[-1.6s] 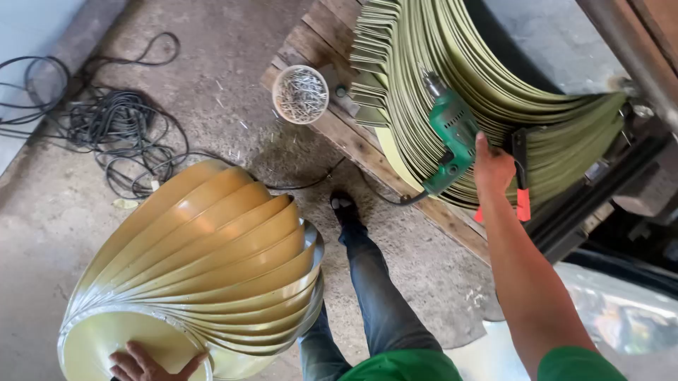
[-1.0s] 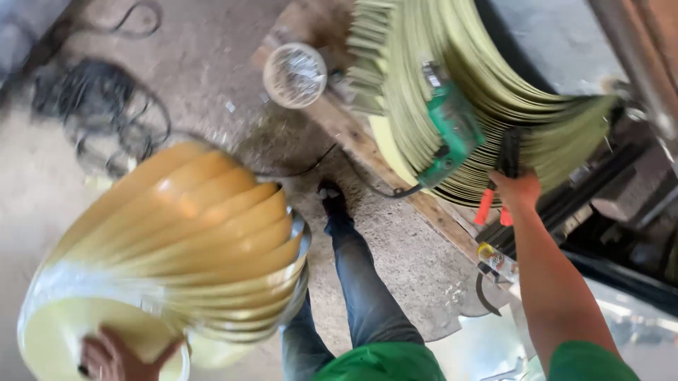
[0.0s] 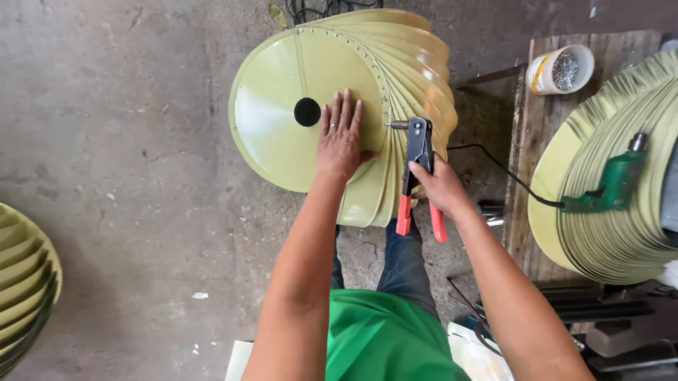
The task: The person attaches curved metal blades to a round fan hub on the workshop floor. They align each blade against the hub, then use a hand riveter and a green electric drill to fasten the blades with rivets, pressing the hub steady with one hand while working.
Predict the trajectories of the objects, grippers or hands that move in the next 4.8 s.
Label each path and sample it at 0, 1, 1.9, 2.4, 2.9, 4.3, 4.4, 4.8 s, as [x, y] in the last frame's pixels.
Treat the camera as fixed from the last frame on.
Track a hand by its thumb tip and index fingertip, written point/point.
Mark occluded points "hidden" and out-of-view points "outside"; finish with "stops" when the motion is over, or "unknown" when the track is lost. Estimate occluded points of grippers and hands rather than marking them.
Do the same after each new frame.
black hand riveter with red handles: [420, 175] [416, 172] [414, 171] [415, 173] [415, 171] [440, 166] [459, 172] [536, 203]
left hand: [376, 159]/[358, 100] [405, 132]/[357, 97] [404, 130]/[361, 95] [403, 129]/[361, 97] [385, 117]/[364, 96] [382, 122]/[361, 96] [384, 140]/[365, 99] [386, 148]/[369, 100]
right hand: [413, 164]/[412, 159] [391, 175]/[412, 175] [401, 173]/[415, 177] [403, 183]/[410, 191] [403, 174]/[411, 184] [420, 170]/[427, 190] [452, 176]/[470, 197] [538, 201]/[539, 218]

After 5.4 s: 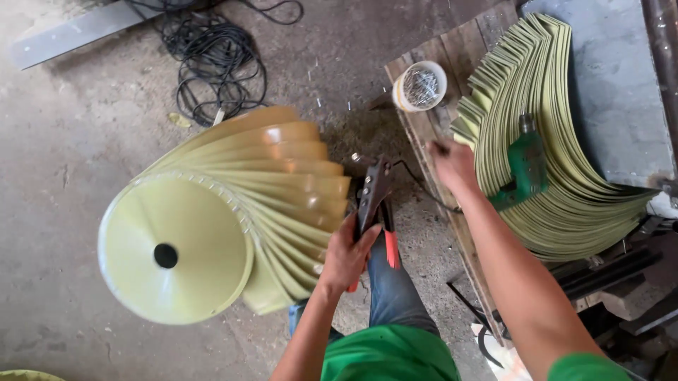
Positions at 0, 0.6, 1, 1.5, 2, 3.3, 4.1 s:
black hand riveter with red handles: [371, 220] [381, 190] [372, 201] [329, 311] [287, 373] [418, 148] [419, 122]
small silver rivet: hidden hidden [398, 137] [356, 312] [295, 335] hidden hidden
left hand: [378, 226]/[374, 226] [378, 193]/[380, 194] [381, 215]/[367, 206] [336, 343]/[313, 314] outside [386, 286]/[370, 259] [358, 291]/[344, 271]
right hand: [425, 145]/[428, 149] [412, 92]/[413, 88] [406, 124]/[408, 129] [360, 302]/[371, 302] [298, 377]/[293, 367] [412, 136]/[430, 146] [485, 262]/[491, 259]

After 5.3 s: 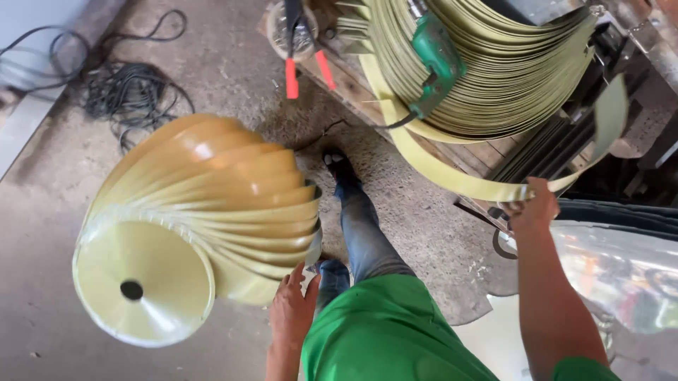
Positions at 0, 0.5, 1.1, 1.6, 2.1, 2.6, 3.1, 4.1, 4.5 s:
pale green turbine fan with round hub and curved blades: [197, 229] [197, 229] [197, 229] [197, 229] [208, 207] [209, 198] [214, 199] [206, 190] [208, 185]
curved pale green metal blade: [493, 189] [498, 278] [278, 292] [193, 319] [183, 289] [160, 278] [159, 263] [159, 248] [154, 234]
left hand: [317, 277]/[300, 262] [349, 296]/[335, 275] [326, 286]/[330, 282] [261, 298]/[269, 286] [190, 278]/[209, 262] [188, 274]/[211, 257] [190, 275]/[210, 259] [131, 202]/[127, 210] [128, 164]/[98, 156]
right hand: [534, 179]/[536, 186] [548, 195]/[567, 187] [335, 219]/[342, 198] [290, 251]/[299, 219] [277, 258]/[283, 223] [265, 266]/[273, 229] [244, 248]/[247, 217] [244, 243]/[248, 214] [242, 243]/[240, 216]

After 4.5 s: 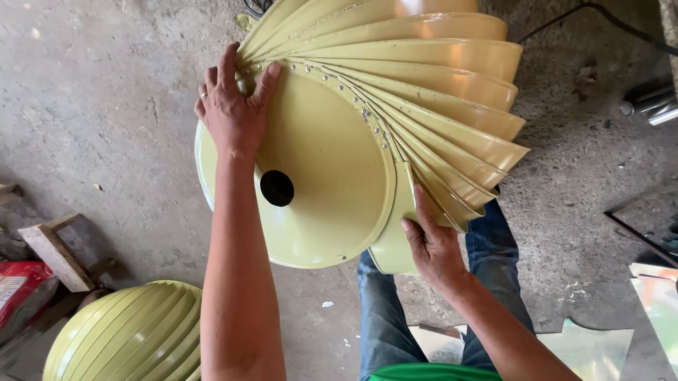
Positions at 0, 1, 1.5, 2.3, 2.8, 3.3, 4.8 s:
pale green turbine fan with round hub and curved blades: [358, 125] [370, 112] [401, 104] [355, 153] [337, 159] stops
curved pale green metal blade: [396, 228] [388, 227] [400, 220] [405, 244] [397, 247] [406, 238] [404, 243]
left hand: [281, 69]/[233, 44] [268, 69]/[230, 45] [438, 204]/[397, 175] [456, 204]/[410, 187] [245, 131]/[198, 126] [264, 115]/[230, 111] [268, 119]/[235, 117]
right hand: [403, 224]/[416, 189] [392, 223]/[407, 186] [405, 236]/[410, 206] [409, 259]/[415, 224] [401, 236]/[409, 200] [408, 219]/[418, 188] [403, 215]/[410, 187]

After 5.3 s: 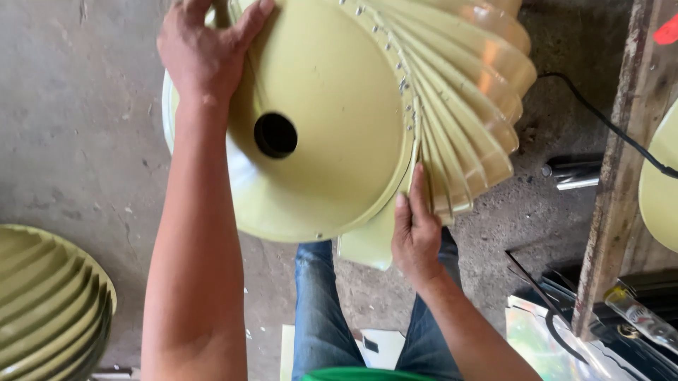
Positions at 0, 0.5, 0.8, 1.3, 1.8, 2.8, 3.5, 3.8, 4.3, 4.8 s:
pale green turbine fan with round hub and curved blades: [345, 104] [345, 129] [340, 130] [338, 117] [344, 106] [343, 110] [330, 122] [328, 126] [326, 125] [325, 103]
curved pale green metal blade: [379, 228] [385, 246] [379, 246] [375, 230] [410, 209] [415, 194] [409, 193] [411, 194] [414, 192] [408, 192]
right hand: [401, 201]/[422, 169] [405, 214]/[433, 174] [447, 197]/[467, 175] [471, 133]/[489, 129] [477, 67]/[499, 66] [479, 64]/[532, 26] [428, 199]/[421, 201] [433, 199]/[425, 194] [437, 197]/[427, 190] [423, 189]/[433, 183]

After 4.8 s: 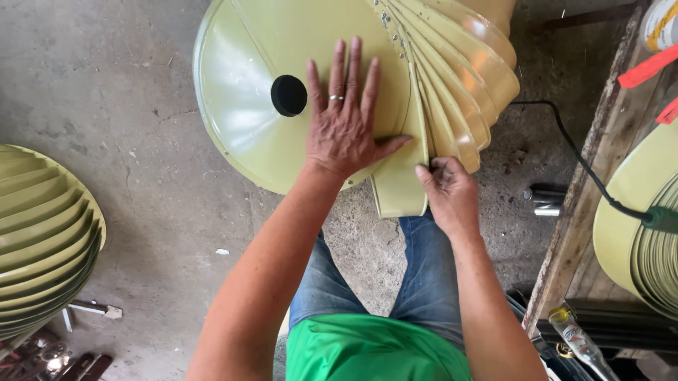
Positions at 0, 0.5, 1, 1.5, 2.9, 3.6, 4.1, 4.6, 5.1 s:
pale green turbine fan with round hub and curved blades: [355, 79] [351, 61] [344, 48] [344, 57] [338, 61] [342, 58] [338, 58] [333, 59] [333, 60]
curved pale green metal blade: [403, 175] [400, 145] [400, 135] [395, 143] [392, 141] [395, 137] [391, 150] stops
left hand: [416, 140]/[380, 57] [375, 79]/[337, 31] [385, 78]/[336, 26] [385, 78]/[334, 26] [387, 84]/[333, 27] [387, 84]/[333, 28] [374, 78]/[335, 32] [357, 72]/[332, 30] [357, 71]/[333, 29]
right hand: [419, 170]/[427, 167] [358, 173]/[437, 121] [364, 169]/[436, 119] [355, 175]/[427, 125] [356, 173]/[427, 126] [362, 174]/[429, 120] [411, 149]/[435, 113] [431, 101]/[406, 74] [432, 101]/[407, 74]

